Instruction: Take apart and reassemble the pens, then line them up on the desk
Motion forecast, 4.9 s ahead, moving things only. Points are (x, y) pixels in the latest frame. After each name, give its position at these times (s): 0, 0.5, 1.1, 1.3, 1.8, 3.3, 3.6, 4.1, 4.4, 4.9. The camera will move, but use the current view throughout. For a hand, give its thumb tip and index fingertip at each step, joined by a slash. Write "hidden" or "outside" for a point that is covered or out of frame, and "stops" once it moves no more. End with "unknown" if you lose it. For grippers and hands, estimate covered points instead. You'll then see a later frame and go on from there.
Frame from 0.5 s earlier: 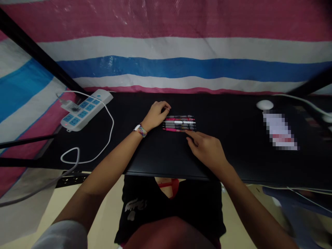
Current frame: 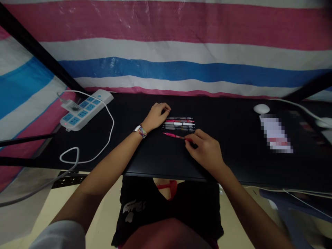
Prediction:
pink-red pen: (179, 137) (183, 112) (181, 106) (181, 107) (180, 106) (181, 104) (181, 103) stops
left hand: (168, 111)/(170, 111) (172, 103)/(172, 112) (170, 106)/(171, 106) (170, 105)/(170, 107) (172, 105)/(170, 108) (168, 100)/(166, 108) (166, 105)/(165, 103) (163, 102)/(162, 101) stops
right hand: (189, 138)/(185, 140) (189, 113)/(187, 114) (190, 107)/(188, 105) (188, 108)/(187, 106) (187, 108)/(188, 106) (192, 104)/(192, 102) (193, 103)/(194, 101) (199, 100)/(199, 98) stops

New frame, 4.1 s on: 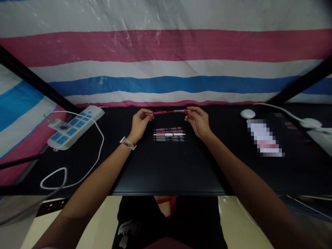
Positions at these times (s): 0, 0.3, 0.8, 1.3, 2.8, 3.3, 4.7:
left hand: (153, 114)/(152, 113) (152, 114)/(152, 113) (152, 115)/(151, 113) (159, 118)/(158, 117) (157, 113)/(157, 122) (160, 116)/(158, 123) (162, 117)/(160, 114)
right hand: (187, 111)/(187, 109) (186, 111)/(187, 109) (187, 110)/(188, 108) (180, 115)/(181, 113) (178, 116)/(179, 114) (178, 116)/(179, 113) (183, 112)/(173, 112)

